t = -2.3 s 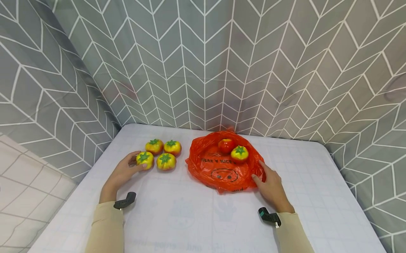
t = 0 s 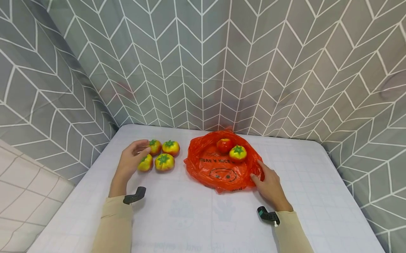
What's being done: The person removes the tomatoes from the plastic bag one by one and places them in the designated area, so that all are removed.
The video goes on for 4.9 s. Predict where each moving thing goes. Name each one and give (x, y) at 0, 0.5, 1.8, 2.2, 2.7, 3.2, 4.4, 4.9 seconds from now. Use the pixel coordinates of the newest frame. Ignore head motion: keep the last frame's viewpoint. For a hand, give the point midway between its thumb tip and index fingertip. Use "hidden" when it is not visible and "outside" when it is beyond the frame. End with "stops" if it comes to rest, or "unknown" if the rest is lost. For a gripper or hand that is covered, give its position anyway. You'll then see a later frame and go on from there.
left hand: (145, 145) (170, 143) (205, 147) (218, 149) (226, 150) (233, 151) (239, 151) (241, 153)

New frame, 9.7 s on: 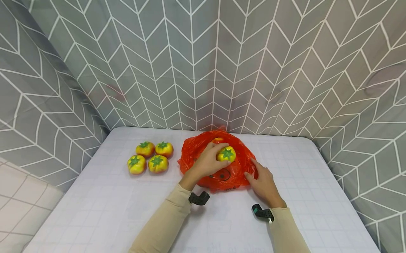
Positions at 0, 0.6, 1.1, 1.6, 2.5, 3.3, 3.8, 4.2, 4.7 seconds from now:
yellow-red tomato with green stem: (226, 155) (221, 156) (214, 158) (210, 159) (200, 154) (199, 152) (196, 154) (191, 155) (181, 161)
left hand: (229, 155) (223, 155) (215, 157) (211, 158) (201, 153) (199, 151) (197, 153) (191, 154) (181, 160)

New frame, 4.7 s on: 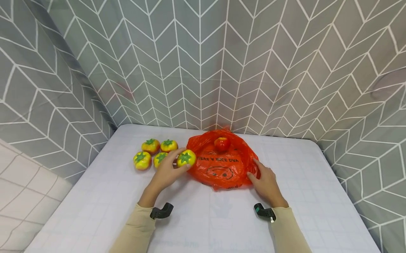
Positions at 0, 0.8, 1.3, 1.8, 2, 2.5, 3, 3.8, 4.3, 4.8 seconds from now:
yellow-red tomato with green stem: (186, 159) (169, 174) (154, 179) (155, 182) (155, 181) (159, 181) (159, 179) (157, 176) stops
left hand: (186, 158) (167, 173) (154, 177) (154, 180) (154, 181) (154, 180) (153, 180) (151, 177) (149, 178) (145, 174)

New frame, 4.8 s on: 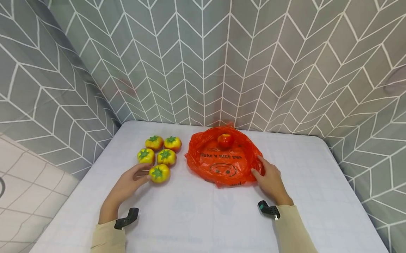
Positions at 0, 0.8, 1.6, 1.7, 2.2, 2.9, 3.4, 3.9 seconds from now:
left hand: (148, 171) (172, 147) (200, 137) (203, 137) (212, 138) (217, 138) (220, 137) (225, 137)

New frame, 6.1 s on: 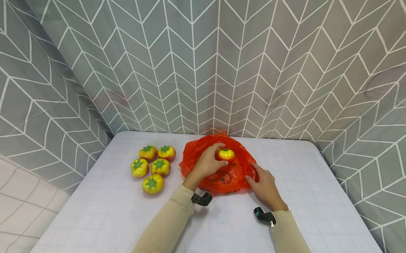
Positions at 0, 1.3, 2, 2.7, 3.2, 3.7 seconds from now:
yellow-red tomato with green stem: (225, 155) (218, 154) (204, 155) (187, 159) (169, 162) (158, 164)
left hand: (225, 154) (217, 159) (205, 161) (185, 164) (168, 166) (157, 167)

